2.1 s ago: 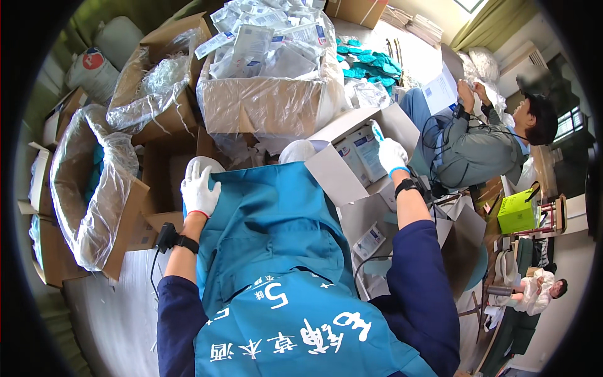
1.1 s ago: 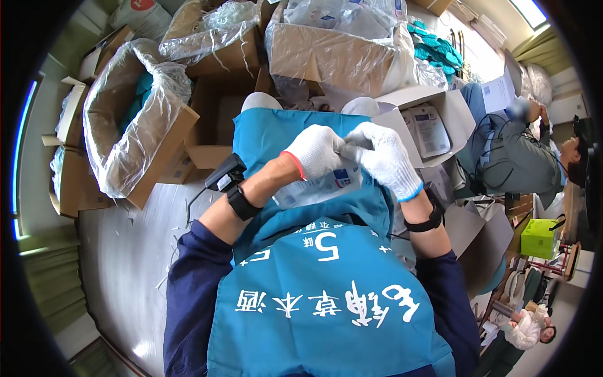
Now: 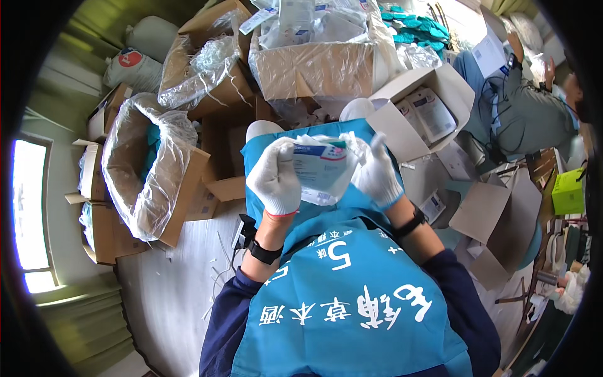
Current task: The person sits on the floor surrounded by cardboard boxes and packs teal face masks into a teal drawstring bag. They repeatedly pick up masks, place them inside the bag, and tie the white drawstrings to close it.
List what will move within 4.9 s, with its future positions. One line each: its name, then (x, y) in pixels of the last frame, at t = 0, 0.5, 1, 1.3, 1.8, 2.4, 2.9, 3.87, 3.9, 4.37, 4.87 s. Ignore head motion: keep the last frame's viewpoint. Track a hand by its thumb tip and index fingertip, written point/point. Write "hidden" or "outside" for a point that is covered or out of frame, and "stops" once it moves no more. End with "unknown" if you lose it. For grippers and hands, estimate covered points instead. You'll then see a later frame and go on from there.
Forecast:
white printed mask packet: (320, 170) (320, 166) (337, 151) (329, 33) (332, 21) stops
teal folded face mask: hidden (319, 145) (228, 119) (244, 152) (289, 172) (309, 151) (320, 126) (242, 119) (240, 115) (266, 111) (286, 130)
white printed mask packet: hidden hidden hidden hidden (423, 107) (436, 88) (330, 163) (298, 153) (295, 148) (305, 144) (314, 157)
teal folded face mask: hidden hidden hidden hidden hidden hidden hidden (320, 127) (315, 118) (299, 123) (295, 148)
left hand: (288, 146)/(292, 144) (297, 141)/(297, 135) (221, 129)/(218, 120) (224, 151)/(226, 147) (265, 165)/(255, 145) (307, 157)/(309, 150) (333, 143)/(333, 140) (242, 139)/(248, 137) (240, 133)/(245, 132) (251, 128)/(264, 123) (296, 152)/(290, 142)
right hand: (371, 135)/(346, 139) (345, 169)/(341, 162) (359, 138)/(362, 140) (360, 49)/(356, 51) (421, 120)/(431, 111) (440, 108)/(446, 113) (353, 136)/(352, 118) (351, 119)/(346, 127) (352, 121)/(347, 127) (335, 162)/(333, 154) (346, 155)/(350, 152)

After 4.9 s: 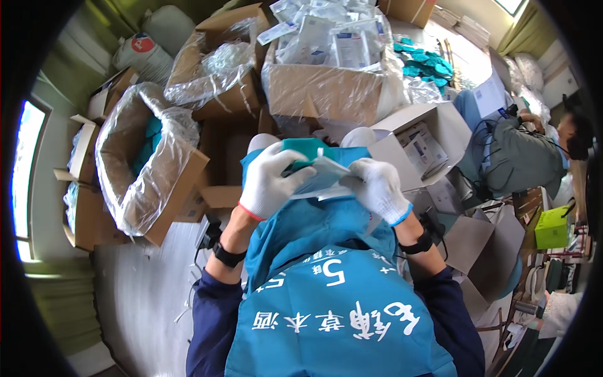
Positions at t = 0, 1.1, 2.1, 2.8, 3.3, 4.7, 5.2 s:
teal folded face mask: (300, 149) (288, 178) (267, 191) (319, 149) (301, 152) (281, 176) (264, 151)
white printed mask packet: (321, 178) hidden (382, 181) (372, 179) stops
teal folded face mask: (303, 167) hidden (383, 135) (328, 151) (310, 154) (285, 176) (268, 152)
bunch of white elastic straps: hidden hidden hidden (323, 190) (320, 209) (321, 227) (294, 201)
left hand: (305, 171)/(301, 161) (268, 172)/(266, 177) (238, 165)/(244, 159) (300, 130)/(305, 134) (291, 146)/(293, 143) (289, 175)/(296, 192) (241, 146)/(248, 143)
right hand: (349, 180)/(353, 178) (322, 122)/(317, 131) (403, 144)/(399, 148) (332, 174)/(326, 164) (309, 192)/(309, 202) (298, 161)/(289, 157) (284, 168)/(281, 173)

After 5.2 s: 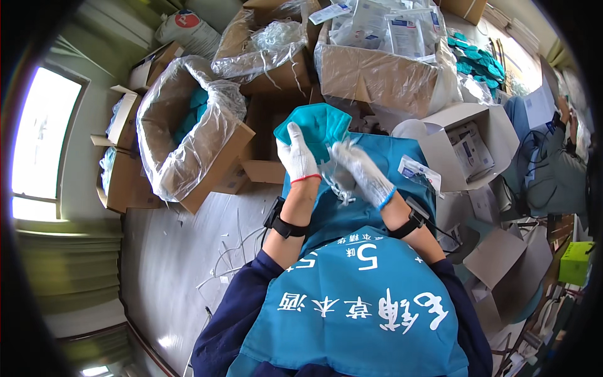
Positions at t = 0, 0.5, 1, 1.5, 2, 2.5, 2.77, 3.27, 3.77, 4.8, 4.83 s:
teal folded face mask: (314, 130) (330, 137) (322, 166) (282, 168) (302, 174) (297, 157) (293, 153) (301, 157) (303, 160) (170, 90) (171, 94)
white printed mask packet: (419, 173) (419, 173) (419, 173) (419, 173) (419, 173) (419, 173) (419, 173) (419, 173) (407, 168) (410, 13) (408, 14)
teal folded face mask: (318, 131) (333, 137) (324, 165) (285, 167) (305, 174) (297, 159) (294, 154) (303, 157) (305, 160) (173, 74) (173, 76)
bunch of white elastic straps: (339, 184) (351, 139) (339, 147) (319, 144) (290, 205) (306, 187) (315, 177) (334, 156) (434, 155) (416, 48) (415, 48)
left hand: (290, 123)/(298, 121) (342, 138)/(340, 140) (329, 172)/(330, 170) (293, 161)/(292, 158) (293, 169)/(302, 159) (307, 142)/(299, 147) (310, 140)/(303, 144) (293, 142)/(290, 144) (293, 138)/(292, 147) (188, 113)/(193, 111) (193, 112)/(197, 110)
right hand: (333, 150)/(328, 154) (345, 134)/(352, 137) (334, 142)/(340, 143) (321, 121)/(319, 129) (296, 212)/(291, 210) (275, 184)/(279, 189) (317, 196)/(311, 197) (330, 164)/(322, 165) (424, 171)/(431, 163) (402, 25)/(407, 31) (403, 24)/(409, 33)

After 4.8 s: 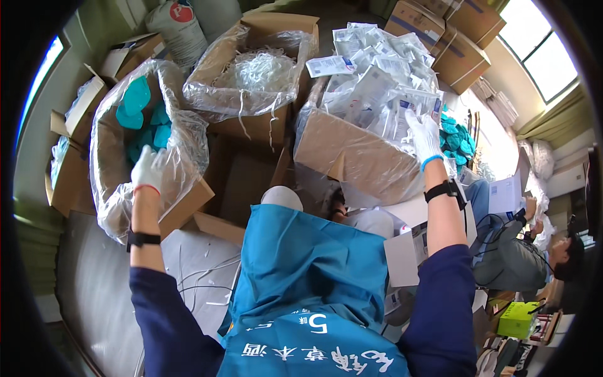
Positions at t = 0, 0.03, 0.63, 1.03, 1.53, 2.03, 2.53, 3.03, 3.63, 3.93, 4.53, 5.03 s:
bunch of white elastic straps: (411, 141) (409, 140) (402, 189) (393, 216) (373, 239) (422, 272) (405, 249) (406, 244) (356, 306) (370, 343) (415, 274) (412, 273)
left hand: (144, 150)/(150, 147) (150, 152)/(155, 149) (356, 218)/(359, 200) (377, 222)/(371, 229) (367, 259)/(358, 267) (302, 258)/(301, 271) (386, 280)/(386, 268) (377, 273)/(370, 271) (354, 324)/(347, 323) (292, 311)/(285, 315) (391, 268)/(395, 287) (381, 308)/(375, 312)
right hand: (407, 112)/(408, 120) (407, 111)/(409, 120) (426, 161)/(417, 178) (422, 184)/(414, 195) (377, 251)/(377, 253) (458, 248)/(443, 256) (428, 240)/(415, 233) (433, 241)/(425, 228) (350, 325)/(358, 322) (372, 353)/(384, 358) (448, 247)/(446, 273) (441, 242)/(440, 265)

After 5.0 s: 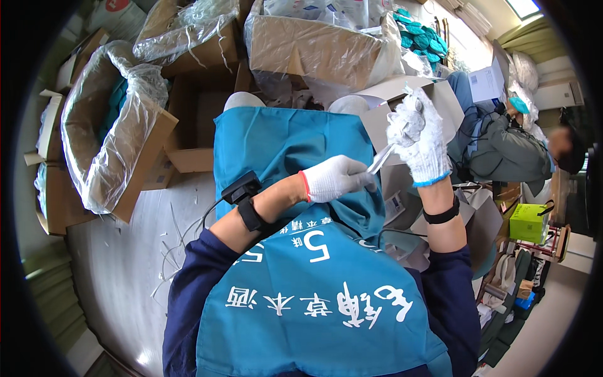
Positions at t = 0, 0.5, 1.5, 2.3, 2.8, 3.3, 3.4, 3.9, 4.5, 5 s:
bunch of white elastic straps: (398, 137) (388, 137) (382, 178) (302, 142) (275, 140) (203, 2) (214, 3) hidden hidden hidden
white printed mask packet: hidden hidden hidden hidden hidden hidden hidden (407, 123) (401, 136) (408, 130)
left hand: (372, 177)/(368, 189) (361, 162)/(361, 176) (186, 93)/(193, 110) (297, 145)/(300, 139) (279, 146)/(285, 148) (190, 3)/(189, 4) (210, 45)/(207, 46) (250, 100)/(243, 91) stops
right hand: (417, 90)/(424, 113) (396, 102)/(393, 116) (386, 161)/(382, 180) (317, 149)/(305, 136) (360, 168)/(349, 171) (358, 165)/(351, 167) (357, 166)/(349, 167) (417, 117)/(420, 103) (405, 110)/(404, 109) (410, 103)/(414, 102)

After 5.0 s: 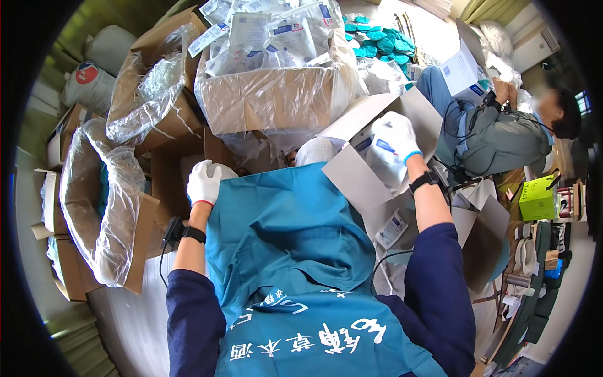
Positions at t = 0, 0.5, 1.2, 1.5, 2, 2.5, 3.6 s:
white printed mask packet: (384, 156) (338, 159) (287, 244) (287, 250) (279, 222) (281, 218) hidden
white printed mask packet: (390, 168) (333, 219) (285, 285) stops
teal folded face mask: hidden hidden hidden hidden hidden (287, 178) (169, 250)
left hand: (215, 169)/(207, 161) (318, 163)/(324, 150) (302, 209)/(294, 204) (300, 215)/(291, 215) (279, 254)/(284, 257) (243, 204)/(242, 199) (129, 236)/(138, 231)
right hand: (379, 126)/(383, 123) (370, 149)/(367, 142) (296, 196)/(298, 193) (301, 206)/(306, 202) (263, 163)/(265, 169) (293, 217)/(289, 198) (288, 116)/(289, 120)

